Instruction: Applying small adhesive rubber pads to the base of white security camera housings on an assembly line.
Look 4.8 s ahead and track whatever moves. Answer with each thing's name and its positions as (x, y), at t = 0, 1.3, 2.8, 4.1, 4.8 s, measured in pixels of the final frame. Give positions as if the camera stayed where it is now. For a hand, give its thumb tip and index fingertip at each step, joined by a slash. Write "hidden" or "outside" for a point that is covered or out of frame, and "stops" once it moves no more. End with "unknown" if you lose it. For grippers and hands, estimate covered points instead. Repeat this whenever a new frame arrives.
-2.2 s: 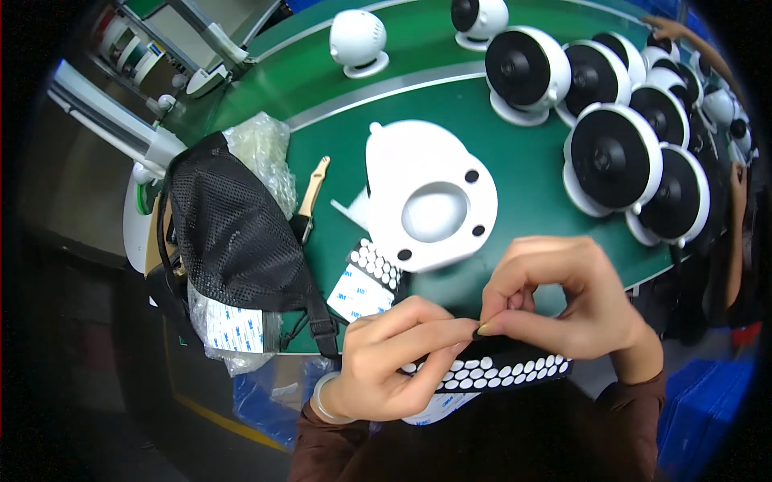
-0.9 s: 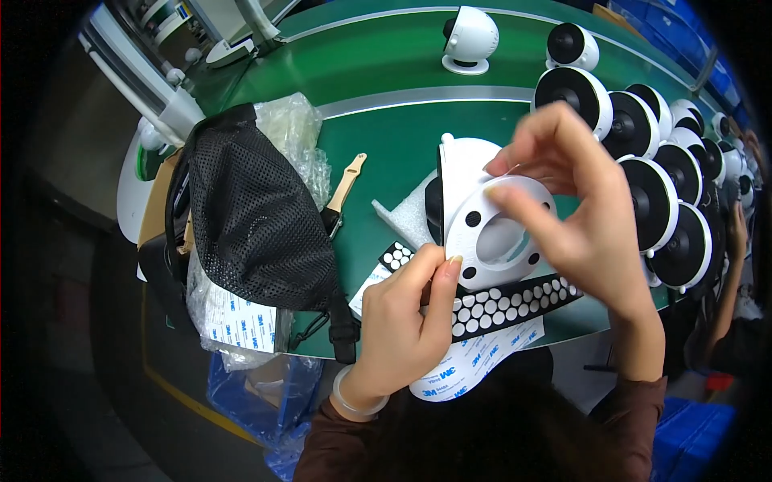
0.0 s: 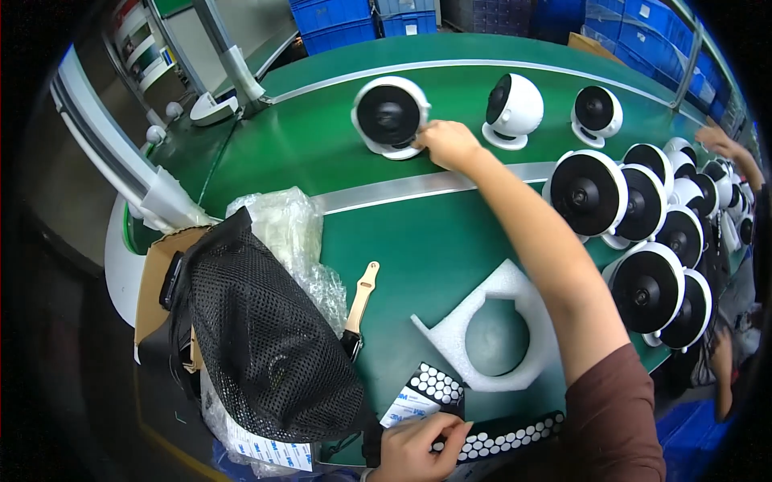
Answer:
white round camera housing with black face: (391, 117) hidden (606, 142) hidden hidden
white round camera housing with black face: (513, 110) (498, 185) (499, 332) (519, 337) (519, 337)
black adhesive pad sheet with 3M backing: (495, 441) (480, 435) (489, 435) (511, 435) (507, 433)
left hand: (465, 423)/(459, 427) (439, 397)/(399, 360) (465, 383)/(440, 346) (520, 429)/(522, 423) (518, 423)/(517, 421)
right hand: (426, 146)/(416, 149) (523, 184)/(496, 172) (481, 345)/(468, 273) (547, 422)/(548, 422) (552, 415)/(551, 419)

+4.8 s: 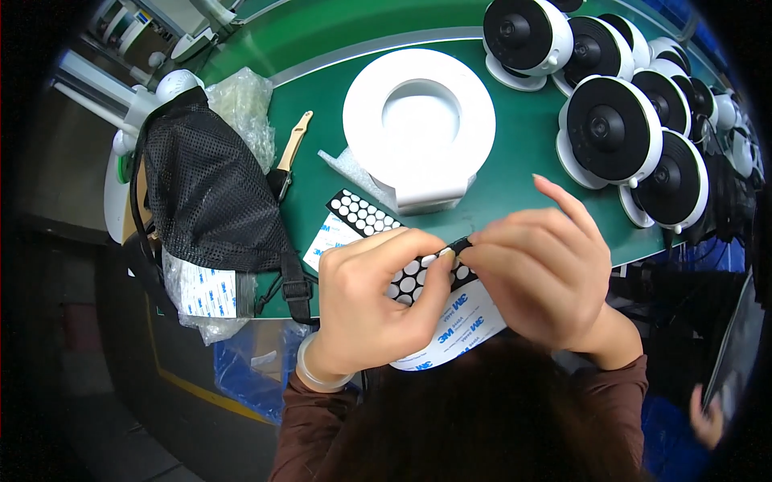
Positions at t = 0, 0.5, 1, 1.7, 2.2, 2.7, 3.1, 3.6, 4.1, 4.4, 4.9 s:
white round camera housing with black face: (419, 128) (419, 128) (419, 128) (419, 128) (419, 128) (433, 120) (434, 131) (429, 133) (435, 130) stops
black adhesive pad sheet with 3M backing: (449, 295) (456, 293) (452, 294) (449, 291) (454, 294) (458, 258) (464, 265) (473, 258) (458, 298) (464, 309) (467, 306)
small black round rubber pad: hidden hidden hidden hidden (451, 243) (448, 191) (417, 187) (414, 185) (417, 179) stops
left hand: (440, 259)/(436, 252) (443, 258)/(439, 251) (439, 258)/(435, 251) (435, 258)/(433, 248) (428, 257)/(430, 245) (419, 230)/(419, 219) (430, 245)/(431, 229) (431, 242)/(432, 230) (397, 270)/(404, 253) (423, 279)/(442, 258) (444, 272)/(450, 262)
right hand: (491, 259)/(480, 252) (490, 253)/(483, 246) (489, 254)/(480, 246) (493, 275)/(482, 238) (482, 250)/(479, 233) (481, 185)/(462, 168) (440, 180)/(440, 170) (438, 178)/(438, 168) (503, 231)/(473, 191) (504, 269)/(491, 251) (508, 265)/(492, 252)

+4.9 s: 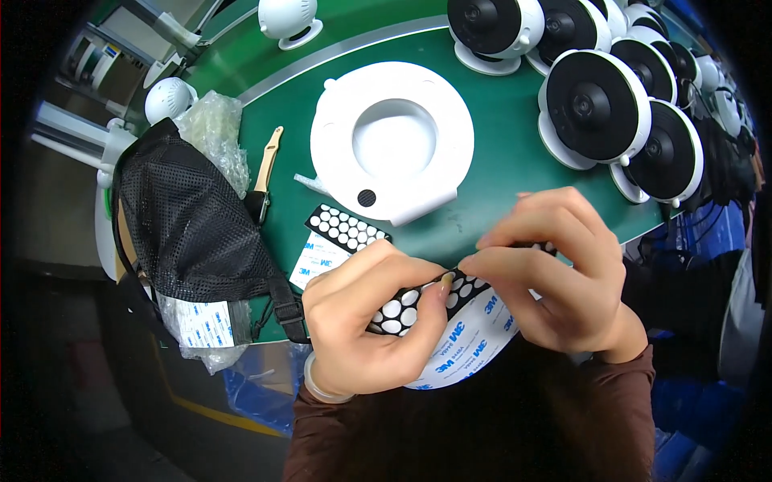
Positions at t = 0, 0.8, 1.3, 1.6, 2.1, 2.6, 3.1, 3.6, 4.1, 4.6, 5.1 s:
white round camera housing with black face: (392, 142) (392, 142) (402, 141) (401, 142) (405, 141) (402, 142) (405, 148) (422, 161) (420, 158) (419, 191) (413, 166)
white round camera housing with black face: (170, 101) (170, 101) (170, 101) (170, 101) (170, 101) (170, 101) (170, 101) (246, 18) (245, 92) stops
white round camera housing with black face: hidden hidden (156, 111) (156, 111) (156, 111) (156, 111) (156, 111) (156, 111) (156, 111) (202, 70) (224, 58)
black adhesive pad sheet with 3M backing: (461, 311) (452, 320) (429, 276) (449, 271) (450, 270) (438, 273) (447, 277) (470, 278) (476, 266) (456, 277) (433, 289)
small black round rubber pad: hidden (448, 272) (482, 156) (482, 162) (475, 161) (476, 189) stops
left hand: (430, 284)/(434, 275) (420, 285)/(423, 276) (382, 258)/(382, 245) (421, 251)/(422, 236) (418, 246)/(418, 230) (404, 247)/(404, 236) (418, 269)/(419, 257) (433, 299)/(432, 282) (441, 296)/(441, 268) (439, 322)/(450, 290) (440, 296)/(440, 278)
right hand: (497, 269)/(476, 261) (479, 273)/(474, 260) (494, 153)/(496, 148) (491, 155)/(494, 154) (485, 153)/(492, 152) (523, 108)/(547, 96) (280, 35)/(335, 6) (265, 28)/(286, 6) (233, 57)/(242, 43) (181, 77)/(204, 71) (203, 58)/(228, 52)

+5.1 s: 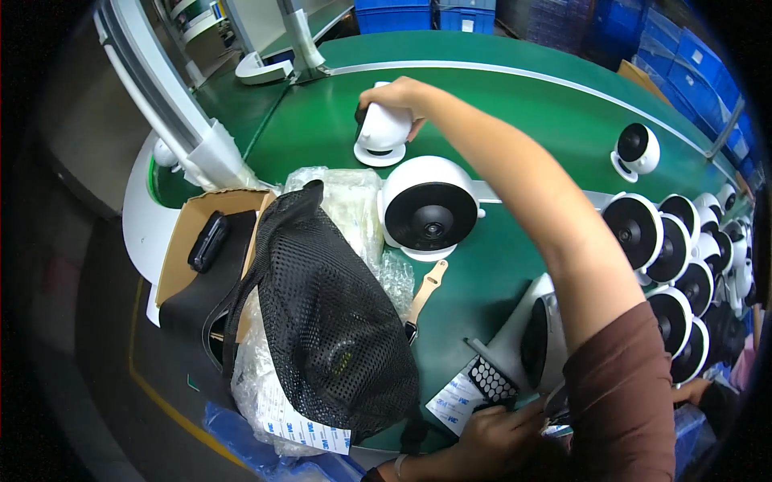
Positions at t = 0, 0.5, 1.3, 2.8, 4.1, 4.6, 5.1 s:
white round camera housing with black face: (545, 343) (573, 361) stops
white round camera housing with black face: (382, 125) (552, 219) stops
black adhesive pad sheet with 3M backing: (547, 436) (535, 443) (556, 449) (544, 436) (542, 442) (558, 457) (558, 455)
small black round rubber pad: hidden hidden hidden (590, 428) (614, 341) stops
left hand: (524, 431)/(529, 420) (519, 427)/(520, 422) (543, 437)/(552, 426) (521, 421)/(527, 419) (516, 437)/(526, 431) (545, 442)/(555, 434) (545, 437)/(550, 430)
right hand: (357, 107)/(376, 111) (568, 213)/(537, 154) (591, 433)/(592, 417) (599, 422)/(607, 424) (653, 348)/(659, 319) (581, 433)/(582, 427) (582, 432)/(585, 429)

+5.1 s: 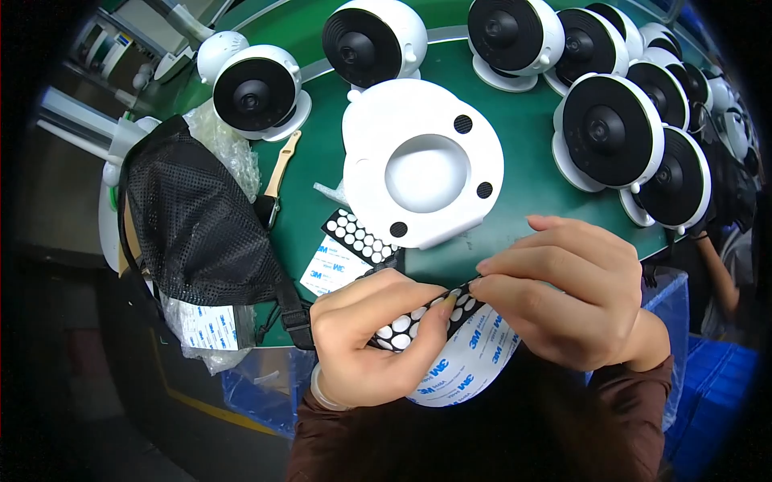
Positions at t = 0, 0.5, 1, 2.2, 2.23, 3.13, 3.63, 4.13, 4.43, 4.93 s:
white round camera housing with black face: (422, 163) (422, 163) (422, 163) (418, 158) (418, 158) outside (297, 19) outside stops
white round camera housing with black face: hidden (179, 79) (179, 79) (179, 79) (179, 79) (179, 79) (179, 79) (179, 79) (234, 53) hidden
black adhesive pad sheet with 3M backing: (461, 337) (459, 333) (463, 327) (461, 295) (461, 296) (412, 307) (415, 285) (421, 283) (421, 287) (436, 304)
small black round rubber pad: hidden hidden (465, 275) (392, 178) (391, 180) hidden hidden hidden hidden hidden
left hand: (436, 307)/(435, 293) (435, 302)/(435, 287) (435, 298)/(435, 283) (444, 259)/(438, 239) (443, 259)/(437, 239) (391, 287)/(389, 281) (402, 293)/(394, 289) (406, 287)/(400, 285) (397, 289)/(394, 287) (394, 293)/(388, 281)
right hand: (503, 296)/(494, 287) (498, 282)/(491, 272) (498, 275)/(493, 260) (418, 163)/(425, 154) (419, 163)/(428, 153) outside (347, 29)/(343, 30) (288, 26)/(288, 20) (237, 85)/(238, 22) outside

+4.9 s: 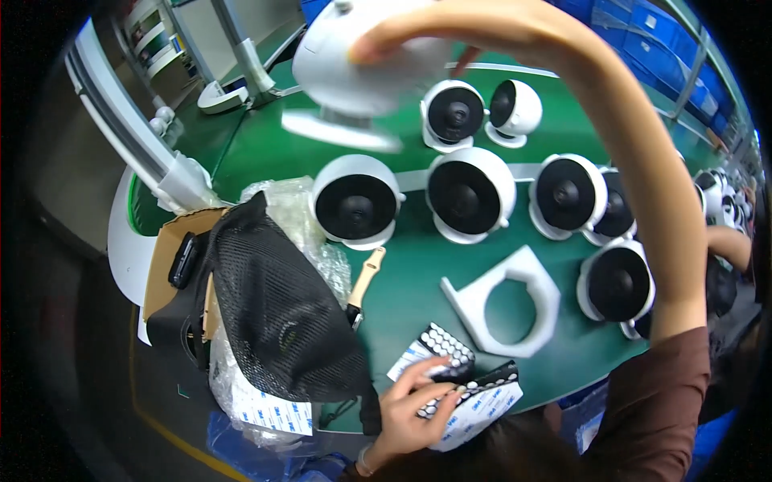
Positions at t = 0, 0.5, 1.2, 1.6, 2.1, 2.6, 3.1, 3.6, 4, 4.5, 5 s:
white round camera housing with black face: (362, 70) (515, 315) (516, 332) (516, 332) (516, 332) (516, 332) (512, 326) (508, 321) (506, 315) stops
black adhesive pad sheet with 3M backing: (476, 400) (500, 379) (497, 412) (519, 417) (513, 412) (487, 402) (508, 394) (506, 395) (503, 421) (511, 423) (512, 426)
small black round rubber pad: hidden hidden hidden hidden (519, 387) (523, 416) (541, 335) stops
left hand: (444, 394)/(441, 386) (481, 365)/(478, 357) (477, 398)/(479, 389) (511, 400)/(510, 395) (505, 393)/(504, 390) (478, 388)/(479, 386) (492, 376)/(497, 371) (492, 379)/(496, 373) (485, 407)/(495, 396) (500, 417)/(514, 402) (504, 406)/(507, 401)
right hand: (328, 88)/(333, 60) (508, 276)/(498, 230) (541, 383)/(542, 354) (535, 395)/(533, 386) (534, 385)/(537, 382) (544, 395)/(546, 396) (549, 333)/(551, 326) (549, 330)/(556, 327) (533, 400)/(529, 388) (537, 398)/(536, 390) (540, 397)/(539, 393)

